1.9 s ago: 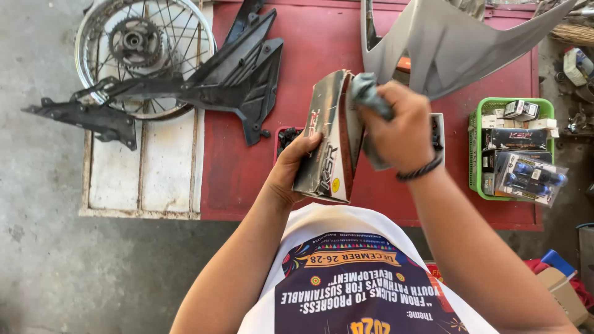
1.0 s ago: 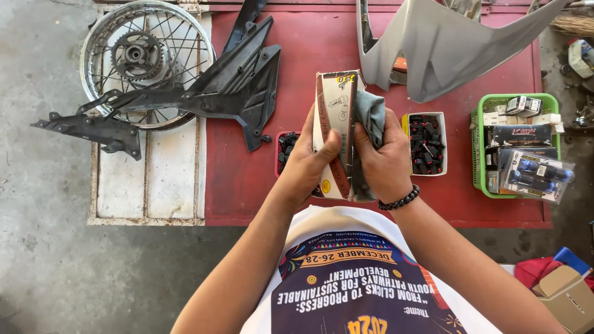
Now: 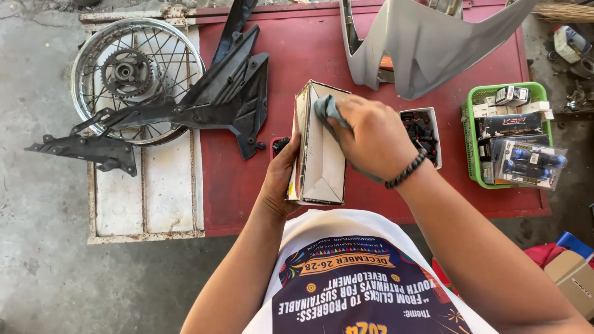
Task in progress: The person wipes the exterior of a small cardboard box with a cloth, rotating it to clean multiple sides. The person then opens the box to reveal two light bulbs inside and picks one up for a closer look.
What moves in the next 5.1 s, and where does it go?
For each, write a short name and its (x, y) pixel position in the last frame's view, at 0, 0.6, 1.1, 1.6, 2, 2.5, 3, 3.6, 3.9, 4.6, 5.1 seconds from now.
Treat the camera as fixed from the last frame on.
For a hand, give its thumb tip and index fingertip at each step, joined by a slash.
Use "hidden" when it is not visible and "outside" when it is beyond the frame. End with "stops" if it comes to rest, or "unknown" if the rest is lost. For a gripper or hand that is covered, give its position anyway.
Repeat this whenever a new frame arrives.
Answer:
black and white KSR cardboard box: (319, 144) (309, 135) (316, 137) (322, 131) (317, 125) (303, 116) (304, 103) (344, 129) (352, 131) (342, 153) (337, 166)
blue-grey cloth: (334, 116) (313, 181) (334, 162) (368, 122) (344, 175) (336, 158) (348, 151) (372, 104) (409, 87) (402, 129) (400, 137)
left hand: (293, 135)/(314, 140) (280, 129)/(305, 130) (290, 131)/(309, 124) (296, 129)/(310, 120) (292, 125)/(297, 109) (271, 116)/(291, 106) (308, 121)/(291, 95) (356, 176)/(322, 99) (360, 183)/(330, 102) (329, 145)/(338, 124) (330, 156)/(338, 138)
right hand: (329, 120)/(339, 125) (316, 196)/(319, 188) (341, 157)/(334, 164) (365, 123)/(358, 81) (333, 181)/(336, 188) (325, 163)/(333, 148) (343, 154)/(346, 141) (362, 111)/(365, 95) (413, 73)/(409, 58) (394, 113)/(393, 112) (383, 136)/(389, 121)

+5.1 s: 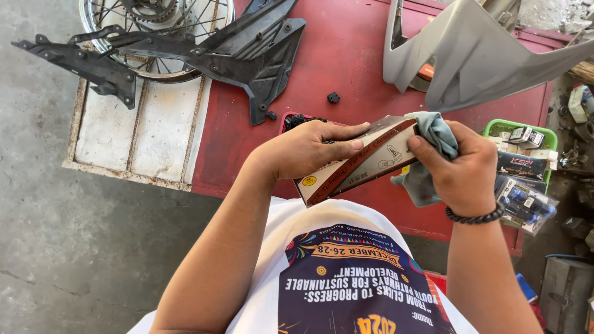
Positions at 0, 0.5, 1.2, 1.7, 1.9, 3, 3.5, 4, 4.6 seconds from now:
black and white KSR cardboard box: (360, 160) (365, 169) (365, 174) (364, 171) (363, 173) (357, 175) (358, 172) (357, 165) (365, 161)
blue-grey cloth: (430, 148) (441, 160) (435, 166) (436, 173) (436, 178) (431, 180) (433, 180) (419, 162) (427, 138)
left hand: (360, 148)/(367, 131) (368, 162)/(375, 138) (370, 159)/(379, 141) (371, 164)/(378, 140) (370, 166)/(376, 142) (367, 167)/(373, 146) (365, 167)/(374, 141) (357, 151)/(365, 134) (363, 154)/(372, 126)
right hand: (413, 142)/(423, 129) (424, 159)/(442, 148) (415, 164)/(423, 175) (397, 188)/(424, 174) (394, 193)/(425, 179) (394, 192)/(418, 185) (396, 185)/(420, 182) (386, 165)/(408, 163) (411, 135)/(424, 129)

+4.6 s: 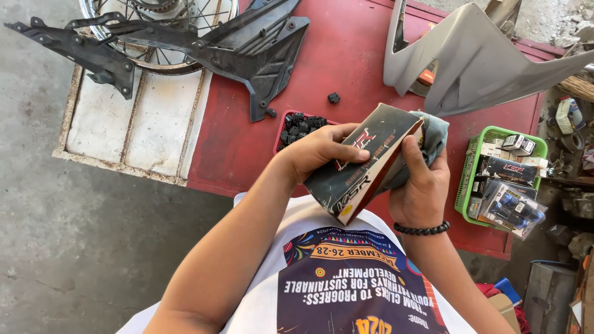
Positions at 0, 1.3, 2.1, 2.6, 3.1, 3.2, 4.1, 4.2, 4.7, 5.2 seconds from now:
black and white KSR cardboard box: (364, 162) (354, 144) (357, 157) (360, 154) (352, 160) (349, 158) (348, 138) (340, 127) (324, 111) (331, 125)
blue-grey cloth: (427, 142) (376, 151) (381, 138) (363, 161) (372, 121) (372, 115) (367, 87) (349, 88) (329, 80) (336, 138)
left hand: (363, 155)/(372, 128) (351, 122)/(341, 96) (361, 133)/(352, 106) (352, 120)/(350, 104) (347, 128)/(351, 109) (350, 131)/(352, 109) (337, 109)/(339, 88) (327, 103)/(325, 74) (302, 88)/(296, 57) (310, 105)/(305, 74)
right hand: (412, 138)/(424, 133) (366, 148)/(376, 144) (370, 136)/(381, 134) (345, 159)/(367, 164) (369, 118)/(369, 113) (365, 119)/(367, 111) (365, 91)/(368, 81) (341, 100)/(347, 84) (332, 90)/(326, 74) (327, 141)/(324, 122)

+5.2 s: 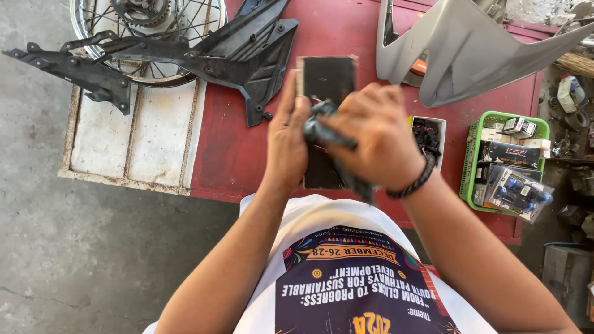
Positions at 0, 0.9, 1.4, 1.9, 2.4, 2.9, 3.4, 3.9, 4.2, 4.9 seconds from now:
black and white KSR cardboard box: (327, 122) (350, 140) (348, 139) (350, 135) (351, 134) (349, 133) (354, 135) (347, 130) (342, 129) (347, 130)
blue-grey cloth: (331, 135) (374, 140) (377, 142) (380, 142) (382, 141) (386, 140) (382, 141) stops
left hand: (303, 104)/(297, 74) (335, 114)/(329, 88) (328, 113)/(325, 91) (328, 107)/(325, 86) (350, 111)/(337, 91) (342, 112)/(342, 94) (356, 115)/(338, 97) (343, 109)/(335, 90) (338, 107)/(330, 89) (342, 108)/(331, 91)
right hand: (324, 139)/(318, 120) (362, 134)/(374, 107) (368, 139)/(383, 118) (367, 138)/(364, 139) (368, 139)/(369, 141) (374, 140)/(375, 143) (368, 138)/(369, 144) (368, 136)/(367, 138) stops

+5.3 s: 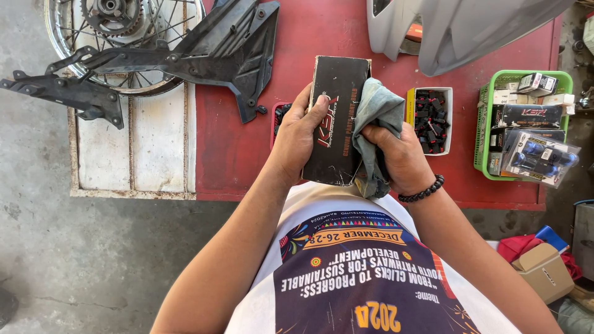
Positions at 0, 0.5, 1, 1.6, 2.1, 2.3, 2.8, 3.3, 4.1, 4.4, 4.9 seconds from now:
black and white KSR cardboard box: (336, 122) (339, 121) (336, 121) (337, 121) (340, 118) (339, 117) (347, 120) (347, 116) (349, 122) (345, 124) (353, 129)
blue-grey cloth: (377, 124) (383, 127) (382, 124) (381, 124) (381, 123) (386, 124) (352, 108) (357, 100) (358, 111) (349, 129) (365, 104)
left hand: (321, 97)/(319, 81) (323, 99)/(322, 81) (321, 99)/(322, 83) (320, 98)/(321, 86) (325, 96)/(324, 80) (323, 95)/(325, 77) (336, 100)/(321, 78) (327, 94)/(319, 75) (339, 101)/(329, 83) (331, 99)/(327, 82) (341, 106)/(338, 90)
right hand: (364, 128)/(362, 126) (369, 134)/(368, 126) (365, 127)/(366, 121) (365, 129)/(365, 116) (367, 129)/(368, 123) (375, 128)/(376, 127) (358, 125)/(362, 111) (363, 122)/(364, 106) (364, 125)/(363, 115) (357, 140)/(356, 129) (371, 120)/(370, 110)

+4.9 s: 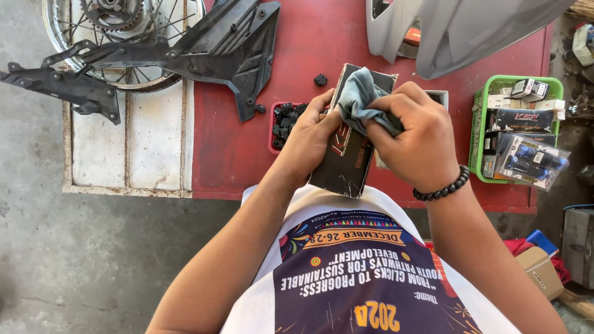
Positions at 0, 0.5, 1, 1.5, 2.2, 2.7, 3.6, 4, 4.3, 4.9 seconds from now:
black and white KSR cardboard box: (353, 131) (347, 125) (346, 126) (357, 131) (340, 118) (334, 117) (321, 104) (331, 111) (354, 130) (346, 134)
blue-grey cloth: (366, 105) (347, 122) (350, 120) (369, 98) (349, 130) (342, 139) (334, 154) (340, 151) (388, 73) (378, 83)
left hand: (341, 107)/(338, 92) (328, 101)/(327, 90) (328, 100)/(328, 90) (345, 106)/(340, 95) (317, 96)/(313, 84) (312, 95)/(303, 80) (303, 88)/(296, 67) (312, 92)/(303, 70) (340, 109)/(338, 86) (333, 113)/(338, 92)
right hand: (371, 121)/(371, 111) (354, 146)/(353, 137) (360, 137)/(361, 129) (368, 117)/(373, 112) (354, 149)/(355, 135) (353, 156)/(351, 142) (341, 171)/(344, 159) (346, 169)/(350, 160) (385, 84)/(392, 72) (377, 101)/(383, 85)

